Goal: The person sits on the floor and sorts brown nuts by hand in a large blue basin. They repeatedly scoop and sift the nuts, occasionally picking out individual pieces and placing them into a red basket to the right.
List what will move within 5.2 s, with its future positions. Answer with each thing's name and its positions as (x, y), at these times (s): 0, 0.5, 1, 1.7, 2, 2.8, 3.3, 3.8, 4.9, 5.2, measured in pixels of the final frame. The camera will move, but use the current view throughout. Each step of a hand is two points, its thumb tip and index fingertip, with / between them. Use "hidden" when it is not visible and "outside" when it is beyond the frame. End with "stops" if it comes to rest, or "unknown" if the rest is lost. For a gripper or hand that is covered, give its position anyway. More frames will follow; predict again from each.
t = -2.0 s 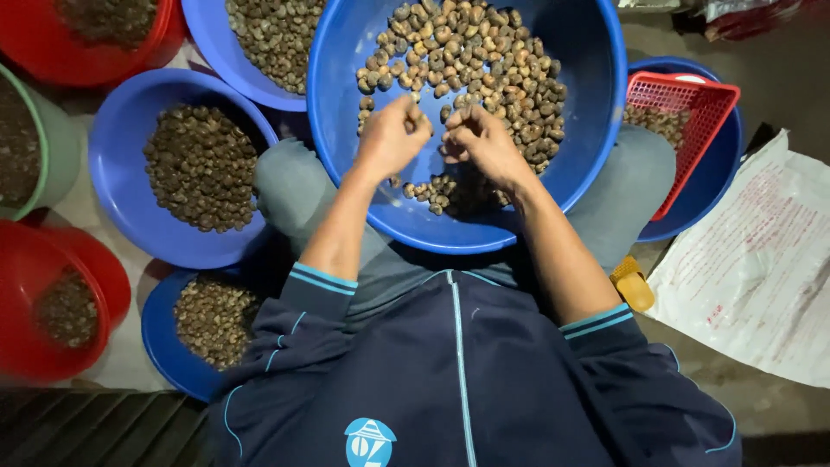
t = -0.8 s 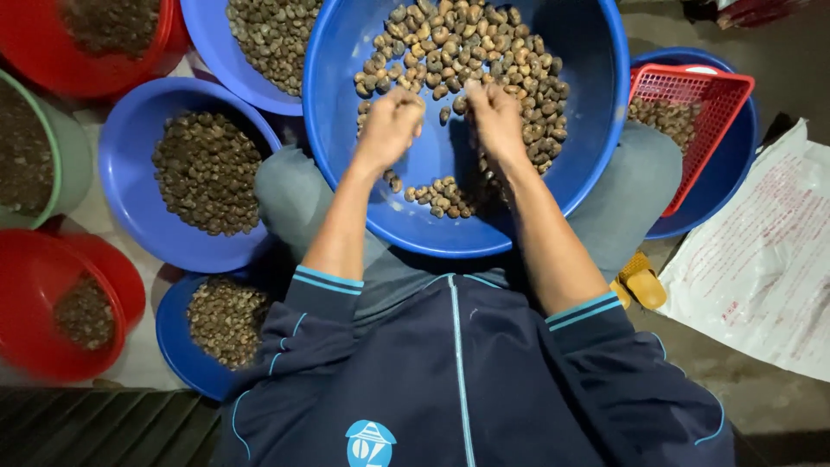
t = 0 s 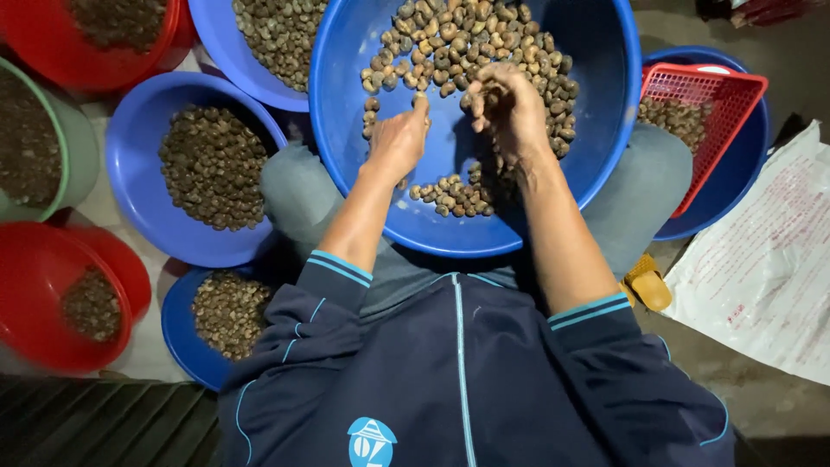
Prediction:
handful of brown nuts: (495, 102) (482, 126) (505, 100) (494, 122) (490, 125) (501, 117) (457, 126) (527, 110) (706, 167) hidden
left hand: (420, 127)/(419, 114) (402, 81)/(412, 83) (407, 114)/(395, 103) (405, 79)/(417, 82) (423, 86)/(423, 92) (424, 106)/(411, 79) (461, 117)/(459, 105) (402, 121)/(402, 103) (428, 142)/(434, 132) (431, 143)/(432, 134)
right hand: (493, 68)/(479, 80) (464, 111)/(475, 102) (499, 67)/(487, 74) (476, 101)/(488, 97) (471, 112)/(488, 103) (485, 83)/(475, 94) (476, 81)/(451, 109) (543, 59)/(523, 82) (735, 148)/(730, 136) (747, 107)/(753, 87)

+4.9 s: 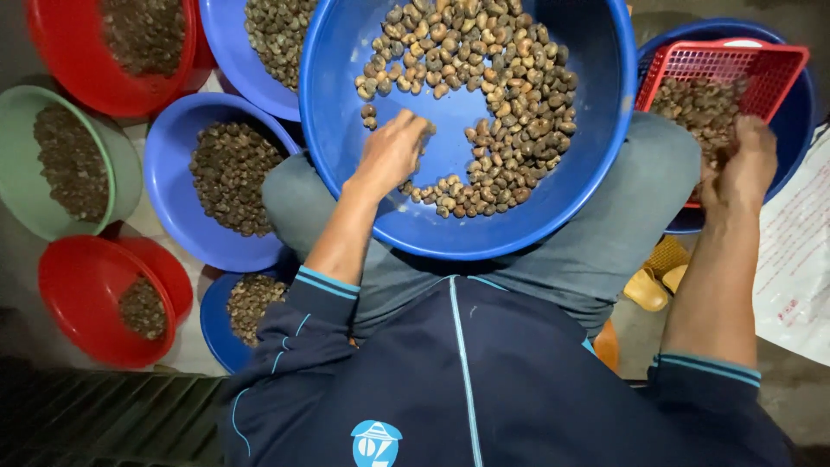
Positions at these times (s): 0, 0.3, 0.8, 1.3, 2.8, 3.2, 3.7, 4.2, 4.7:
handful of brown nuts: hidden hidden hidden hidden (464, 121) (472, 136) (471, 151) (468, 123) (478, 142)
left hand: (416, 140)/(422, 131) (422, 141)/(422, 133) (413, 148)/(427, 129) (406, 137)/(404, 128) (394, 111)/(401, 123) (404, 143)/(407, 126) (412, 128)/(407, 127) (412, 110)/(414, 132) (423, 148)/(425, 137)
right hand: (751, 125)/(748, 112) (736, 80)/(739, 58) (530, 138)/(531, 126) (489, 143)/(492, 115) (455, 98)/(450, 97) (450, 129)/(453, 123) (460, 150)/(460, 135) (459, 96)/(456, 89) (451, 128)/(459, 121)

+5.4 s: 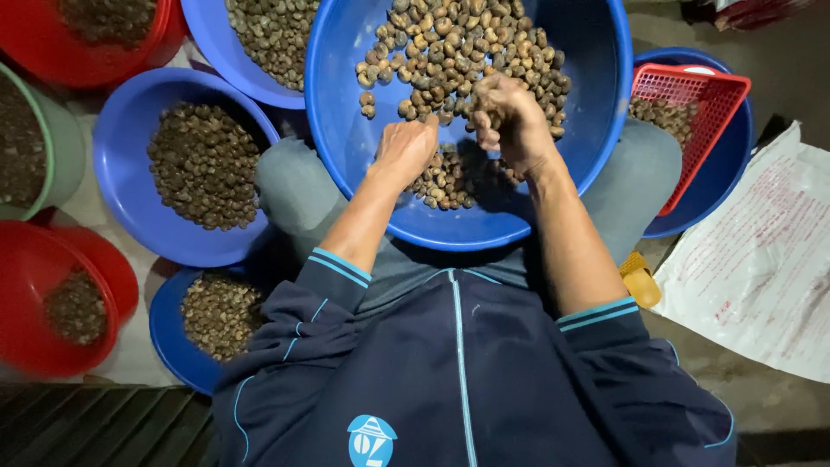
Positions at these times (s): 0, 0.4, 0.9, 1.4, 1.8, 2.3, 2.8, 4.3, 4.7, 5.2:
handful of brown nuts: (498, 119) (485, 130) (472, 155) (522, 99) (499, 132) (486, 138) (516, 104) (494, 131) (470, 147) (456, 158)
left hand: (429, 131)/(425, 134) (428, 125)/(427, 127) (433, 90)/(432, 107) (436, 140)/(431, 135) (430, 157)/(424, 138) (437, 102)/(439, 105) (445, 100)/(439, 113) (439, 116)/(432, 108) (464, 149)/(457, 137) (479, 141)/(471, 136)
right hand: (491, 90)/(478, 96) (465, 105)/(467, 125) (454, 147)/(460, 144) (531, 62)/(508, 72) (479, 104)/(489, 105) (471, 110)/(484, 118) (527, 69)/(507, 72) (475, 91)/(482, 107) (466, 100)/(461, 125) (449, 113)/(441, 130)

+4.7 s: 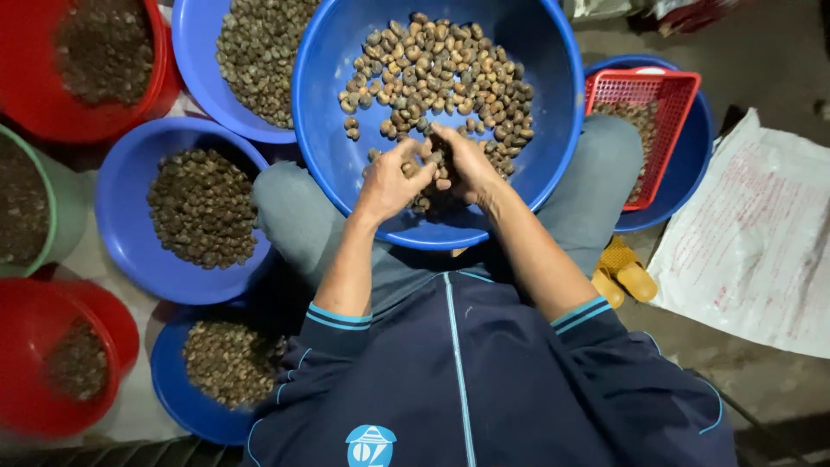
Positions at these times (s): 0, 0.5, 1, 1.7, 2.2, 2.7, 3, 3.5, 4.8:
large blue basin: (438, 110) (438, 110) (438, 110) (430, 82) (437, 108) (445, 119) stops
handful of brown nuts: (438, 165) (427, 176) (462, 153) (601, 211) hidden hidden hidden hidden hidden
left hand: (433, 167)/(426, 157) (443, 157)/(436, 154) (439, 171)/(436, 164) (467, 236)/(457, 217) (490, 247)/(480, 240) (445, 186)/(444, 179) (400, 157)/(407, 132) (409, 146)/(410, 139) (422, 161)/(415, 160)
right hand: (430, 123)/(428, 145) (418, 136)/(413, 152) (469, 113)/(452, 127) (624, 197)/(612, 195) (649, 135)/(651, 124) (555, 123)/(592, 90) (549, 124)/(588, 91) (463, 148)/(461, 135) (449, 162)/(456, 150)

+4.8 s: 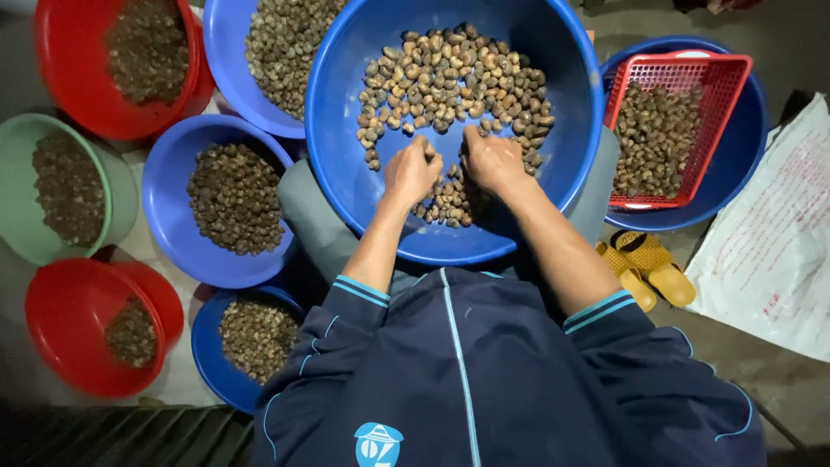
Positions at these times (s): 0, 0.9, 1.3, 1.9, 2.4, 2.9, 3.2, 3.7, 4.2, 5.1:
handful of brown nuts: (482, 156) (472, 140) (467, 155) (464, 171) (460, 148) (455, 177) (449, 170) (453, 150) (434, 174) (446, 167)
left hand: (435, 157)/(430, 156) (431, 140)/(429, 145) (374, 103)/(395, 122) (414, 152)/(404, 156) (417, 136)/(409, 142) (401, 132)/(401, 139) (398, 161)/(391, 153) (405, 147)/(396, 150) (389, 132)/(392, 122) (391, 185)/(388, 161)
right hand: (466, 156)/(474, 143) (462, 109)/(463, 132) (444, 156)/(459, 157) (446, 168)/(457, 160) (446, 133)/(452, 155) (443, 186)/(436, 159) (429, 179)/(443, 167) (436, 120)/(437, 135) (414, 169)/(420, 154) (421, 157)/(432, 162)

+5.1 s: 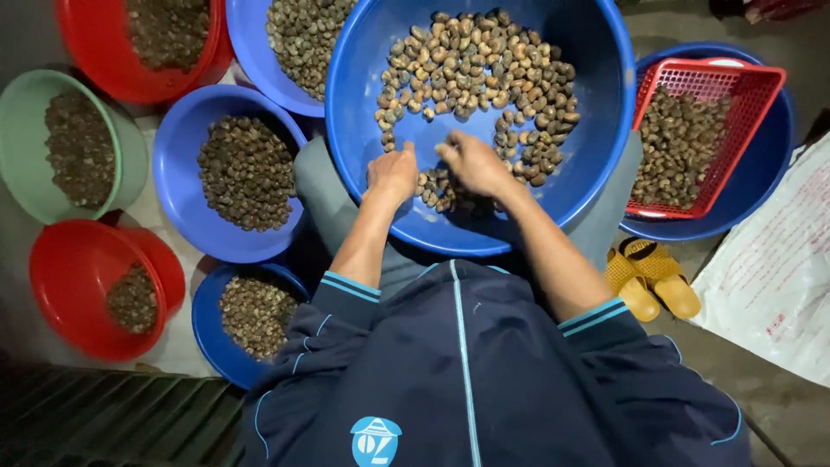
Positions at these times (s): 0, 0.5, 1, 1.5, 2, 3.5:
handful of brown nuts: (463, 161) (456, 182) (452, 168) (449, 153) (474, 141) (634, 233)
left hand: (404, 174)/(403, 149) (430, 151)/(420, 146) (415, 120)/(413, 126) (451, 122)/(447, 118) (436, 116)/(442, 110) (440, 170)/(442, 165)
right hand: (439, 148)/(449, 155) (449, 175)/(446, 166) (436, 157)/(442, 160) (449, 120)/(437, 137) (486, 99)/(465, 118) (645, 199)/(638, 206)

